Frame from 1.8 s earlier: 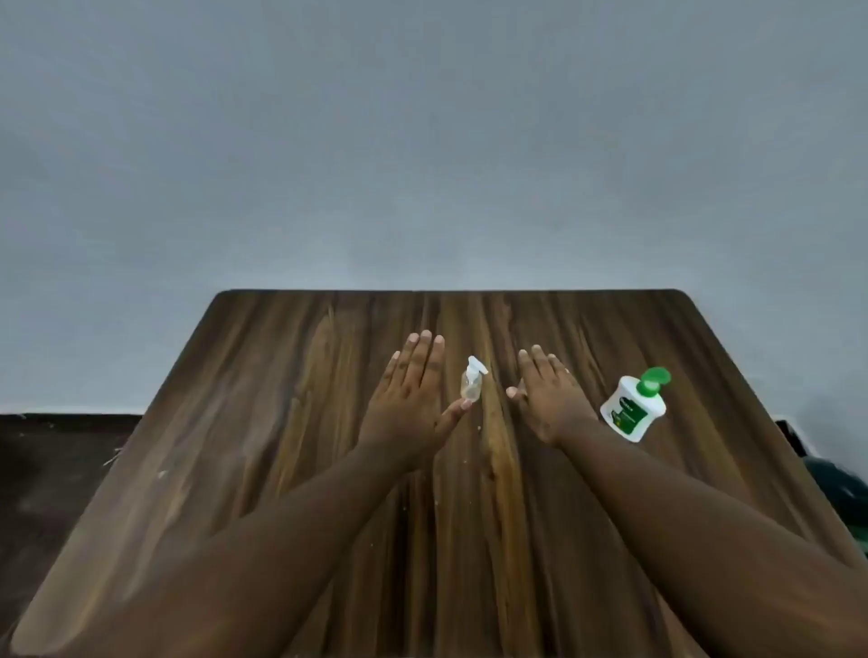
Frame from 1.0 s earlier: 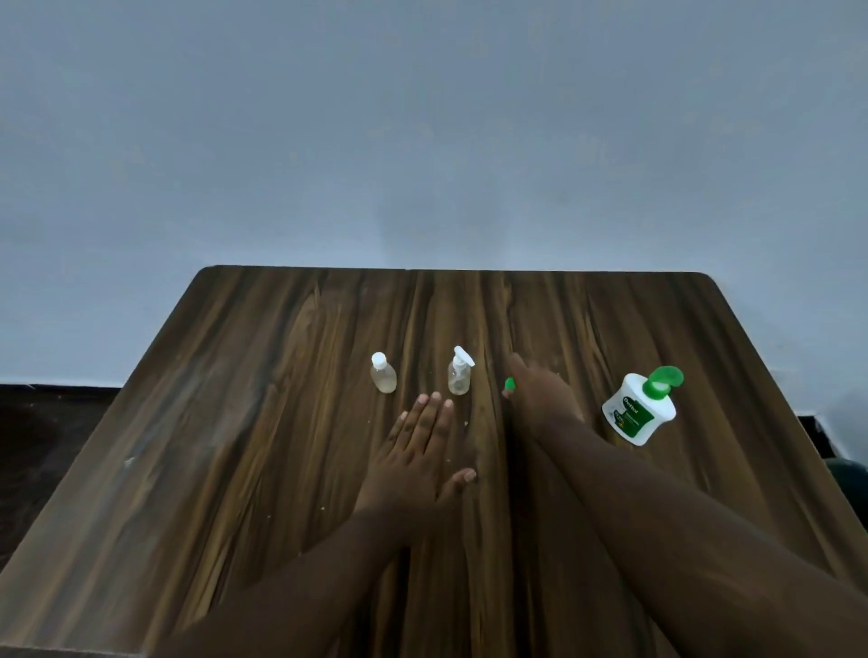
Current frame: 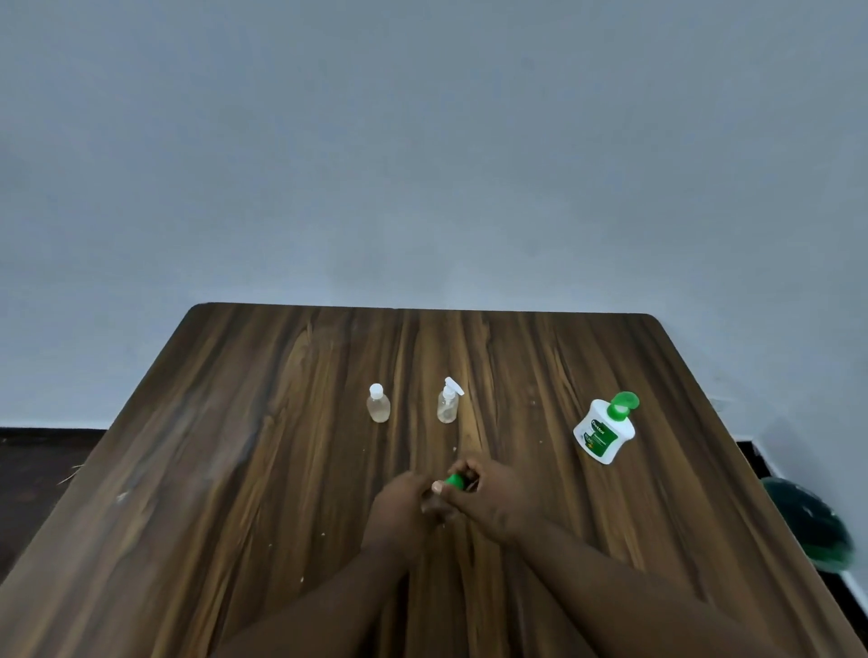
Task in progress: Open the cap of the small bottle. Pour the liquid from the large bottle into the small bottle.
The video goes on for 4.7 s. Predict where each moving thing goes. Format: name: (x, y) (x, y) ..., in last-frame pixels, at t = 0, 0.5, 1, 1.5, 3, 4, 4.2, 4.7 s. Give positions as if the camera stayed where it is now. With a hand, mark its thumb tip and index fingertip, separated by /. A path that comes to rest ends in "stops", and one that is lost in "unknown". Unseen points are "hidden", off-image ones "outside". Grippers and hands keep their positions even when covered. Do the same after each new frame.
small clear plastic bottle: (434, 501) (425, 494) (448, 489) (454, 484) (598, 417) stops
small green bottle cap: (456, 482) (438, 484) (472, 473) (518, 489) (527, 510) stops
left hand: (449, 513)/(446, 496) (436, 504)/(438, 487) (460, 494)/(463, 481) (465, 475)/(464, 481) (609, 426)/(597, 421) stops
right hand: (438, 486)/(449, 479) (428, 474)/(440, 461) (450, 487)/(457, 470) (511, 494)/(511, 480) (622, 396)/(625, 399) (616, 394)/(629, 400) (622, 392)/(632, 395) (621, 390)/(634, 396)

